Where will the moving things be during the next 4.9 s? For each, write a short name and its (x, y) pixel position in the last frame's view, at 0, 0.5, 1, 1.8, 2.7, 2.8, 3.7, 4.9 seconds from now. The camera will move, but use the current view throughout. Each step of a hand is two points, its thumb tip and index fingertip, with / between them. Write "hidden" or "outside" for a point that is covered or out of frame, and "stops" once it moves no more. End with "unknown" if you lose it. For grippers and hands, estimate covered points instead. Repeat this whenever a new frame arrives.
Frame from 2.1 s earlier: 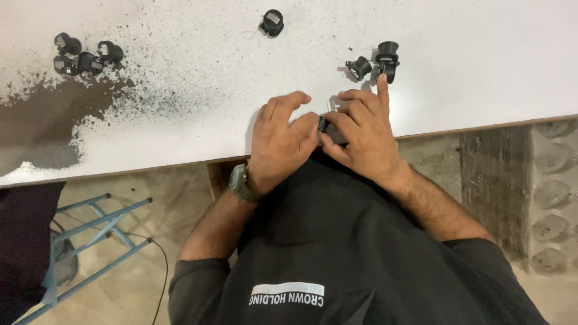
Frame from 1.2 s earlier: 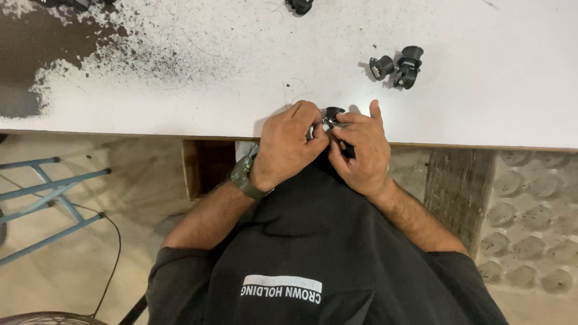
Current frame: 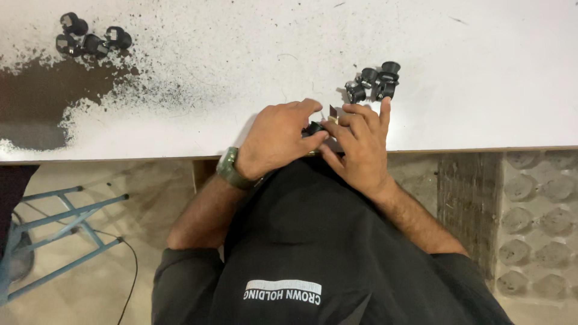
black coil bobbin: (313, 129) (329, 131) (326, 129) (327, 127) (321, 128) stops
small blade with pale yellow handle: (331, 118) (342, 120) (334, 146) hidden hidden hidden hidden (336, 116)
left hand: (323, 135)/(319, 108) (314, 143)/(322, 129) (314, 140)/(312, 133) (314, 132)/(318, 126) (308, 139)/(309, 142) (310, 137)/(312, 137) (308, 138)/(310, 135) (299, 138)/(301, 132)
right hand: (320, 146)/(325, 122) (328, 142)/(339, 129) (334, 149)/(336, 145) (331, 147)/(334, 143) (325, 149)/(326, 143) (325, 149)/(326, 145) (326, 146)/(325, 146) (315, 143)/(325, 126)

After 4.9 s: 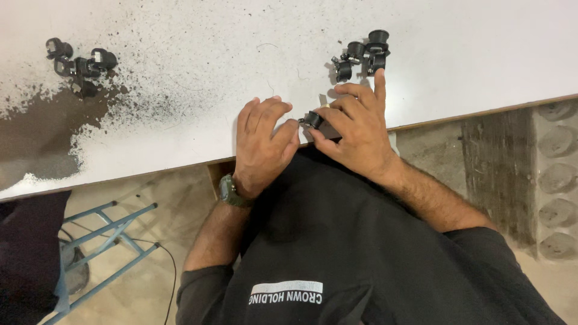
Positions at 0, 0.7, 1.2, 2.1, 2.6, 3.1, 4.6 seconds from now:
black coil bobbin: (312, 119) (317, 117) (321, 115) (417, 48) (417, 48) hidden hidden
bunch of black coil bobbins: (81, 66) (81, 66) (81, 66) (120, 49) (222, 62) stops
small blade with pale yellow handle: (330, 99) (335, 109) (330, 104) (320, 95) (452, 50) hidden hidden
left hand: (294, 129)/(294, 123) (305, 126)/(299, 126) (312, 128)/(306, 124) (158, 37)/(130, 11) (324, 75)/outside outside (306, 132)/(307, 124)
right hand: (313, 131)/(319, 112) (328, 128)/(330, 116) (331, 131)/(329, 128) (321, 101)/(319, 90) (436, 52)/(445, 42) unknown

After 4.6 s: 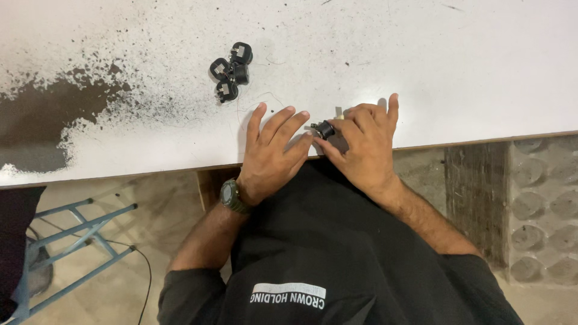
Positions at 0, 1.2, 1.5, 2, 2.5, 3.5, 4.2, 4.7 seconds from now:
small blade with pale yellow handle: hidden (329, 146) (329, 145) (327, 146) (343, 112) (338, 118) stops
left hand: (307, 145)/(309, 137) (315, 144)/(315, 140) (312, 142)/(311, 138) (312, 143)/(312, 138) (309, 129)/(308, 124) (302, 136)/(304, 132) (302, 134)/(301, 129) (306, 138)/(306, 132)
right hand: (319, 143)/(330, 122) (329, 152)/(333, 150) (331, 151)/(334, 151) (328, 149)/(328, 152) (330, 143)/(336, 123) (319, 143)/(330, 129) stops

